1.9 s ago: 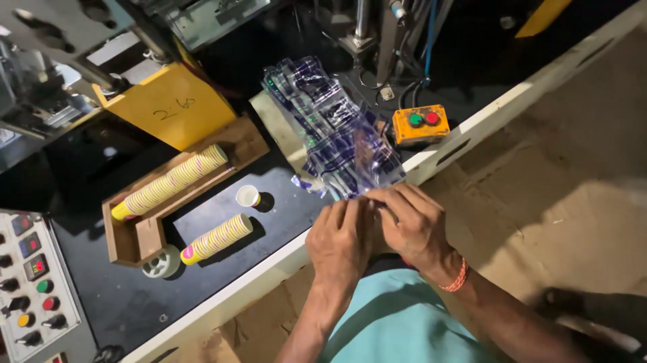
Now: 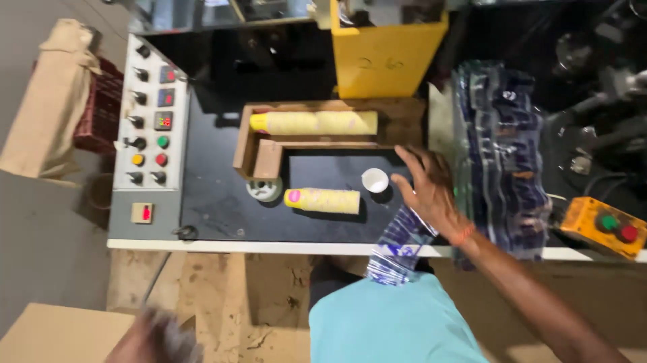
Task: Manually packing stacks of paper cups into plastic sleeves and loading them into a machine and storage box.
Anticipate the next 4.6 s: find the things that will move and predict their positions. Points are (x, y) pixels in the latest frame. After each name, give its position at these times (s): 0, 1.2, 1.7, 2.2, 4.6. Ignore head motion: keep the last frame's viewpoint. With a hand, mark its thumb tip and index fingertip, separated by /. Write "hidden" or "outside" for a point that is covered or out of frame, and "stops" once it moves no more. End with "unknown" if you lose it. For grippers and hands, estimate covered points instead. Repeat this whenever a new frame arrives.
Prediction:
long stack of yellow paper cups: (314, 123) (292, 166) outside outside outside
clear plastic sleeve with blue print: hidden (189, 193) (271, 347) (305, 360) outside
right hand: (393, 179)/(398, 148) (343, 212)/(345, 172) (358, 360)/(357, 295) (362, 345)/(354, 320) outside

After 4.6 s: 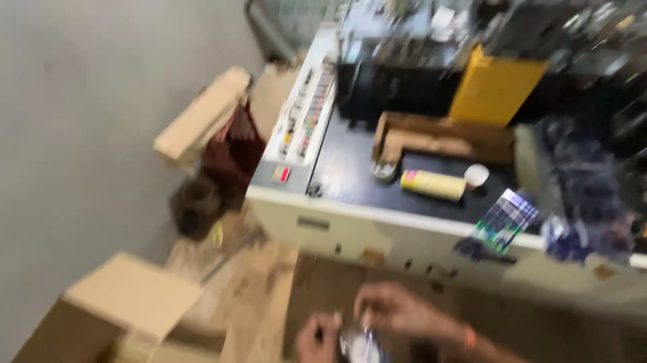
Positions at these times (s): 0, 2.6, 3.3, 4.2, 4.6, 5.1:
long stack of yellow paper cups: (362, 349) hidden outside (325, 340) (327, 345) (306, 330)
clear plastic sleeve with blue print: (360, 345) hidden (279, 359) (326, 338) (327, 344) (306, 330)
left hand: (330, 305)/(326, 318) (231, 309)/(235, 301) (257, 346)/(256, 349) (320, 355)/(316, 345) (322, 345)/(318, 336) (309, 352)/(306, 336)
right hand: (363, 317)/(360, 312) (230, 318)/(230, 324) (274, 360)/(264, 350) (329, 344)/(331, 344) (330, 342)/(332, 341) (323, 339)/(323, 350)

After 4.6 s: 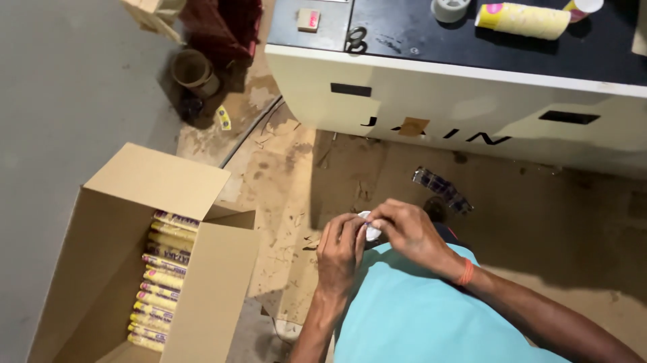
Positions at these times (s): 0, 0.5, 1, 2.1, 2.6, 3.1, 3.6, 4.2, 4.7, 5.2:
long stack of yellow paper cups: (369, 227) (343, 212) (362, 225) (156, 243) hidden hidden hidden hidden hidden hidden
clear plastic sleeve with blue print: (369, 226) (343, 212) (362, 225) (156, 243) hidden hidden hidden hidden hidden hidden
clear plastic sleeve with blue print: (443, 191) (443, 191) (443, 191) (443, 191) (443, 191) (443, 191) (430, 182) (620, 70) outside outside
left hand: (366, 227)/(362, 219) (349, 234)/(347, 219) (344, 227)/(344, 228) (350, 242)/(344, 243) (373, 278)/(371, 266) unknown
right hand: (373, 224)/(374, 223) (362, 222)/(363, 231) (381, 215)/(370, 193) (452, 223)/(444, 210) (436, 247)/(440, 237) (420, 196)/(418, 191) (436, 200)/(435, 197) (572, 165)/(591, 143) outside outside

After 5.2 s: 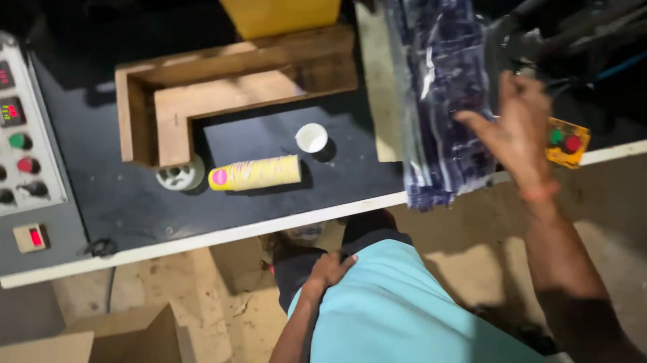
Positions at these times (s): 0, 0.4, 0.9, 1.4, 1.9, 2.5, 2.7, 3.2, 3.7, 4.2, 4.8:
clear plastic sleeve with blue print: (303, 235) (303, 235) (318, 250) (271, 279) (516, 82) hidden hidden hidden hidden hidden hidden
short stack of yellow paper cups: (255, 173) (255, 173) (255, 173) (255, 173) (255, 173) (279, 155) (274, 147) (273, 145) (267, 150) (257, 166) (255, 167)
single yellow paper cup: (311, 138) (311, 138) (311, 138) (311, 138) (311, 138) (311, 138) (311, 138) (327, 149) (312, 133) stops
left hand: (353, 256)/(342, 248) (308, 278)/(305, 275) unknown
right hand: (460, 116)/(495, 80) (311, 277)/(309, 260) (311, 272)/(306, 269) (272, 294)/(266, 287) (492, 112)/(508, 98) (351, 145)/(361, 114) (318, 145)/(324, 102) (325, 164)/(339, 135) (312, 157)/(332, 118) (279, 180)/(279, 142) (270, 182)/(271, 146)

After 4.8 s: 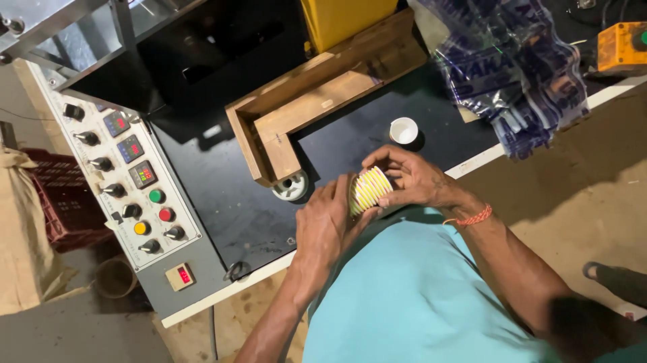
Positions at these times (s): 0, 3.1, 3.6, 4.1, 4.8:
short stack of yellow paper cups: (362, 194) hidden hidden (326, 188) (324, 217)
long stack of yellow paper cups: hidden hidden hidden outside (327, 64)

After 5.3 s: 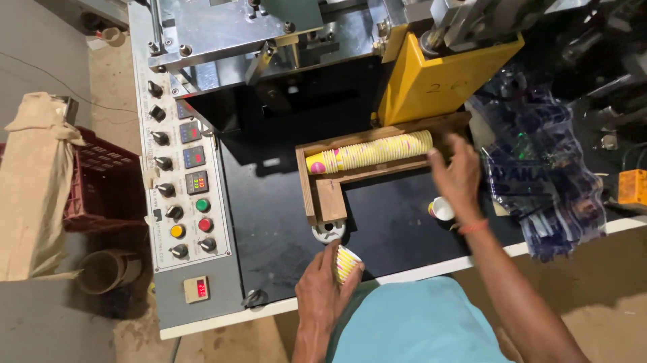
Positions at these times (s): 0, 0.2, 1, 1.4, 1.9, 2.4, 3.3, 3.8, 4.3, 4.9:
short stack of yellow paper cups: (344, 265) (348, 266) (405, 257) (403, 255) (392, 260) (402, 255) (401, 276) (400, 250) (399, 246) (384, 264)
single yellow paper cup: hidden hidden hidden hidden (461, 224) (464, 213) (464, 206) stops
left hand: (360, 266)/(336, 240) (365, 266)/(340, 239) (428, 273)/(413, 231) (421, 272)/(402, 236) (413, 272)/(395, 239) (422, 265)/(398, 232) (406, 308)/(390, 262) (409, 268)/(391, 235) (403, 262)/(388, 236) (372, 244)/(396, 250)
right hand: (421, 152)/(435, 142) (407, 164)/(411, 148) (423, 264)/(406, 240) (425, 262)/(405, 237) (457, 237)/(448, 213) (446, 231)/(453, 200) (419, 292)/(400, 262) (409, 264)/(396, 236) (409, 257)/(398, 233) (467, 203)/(456, 184)

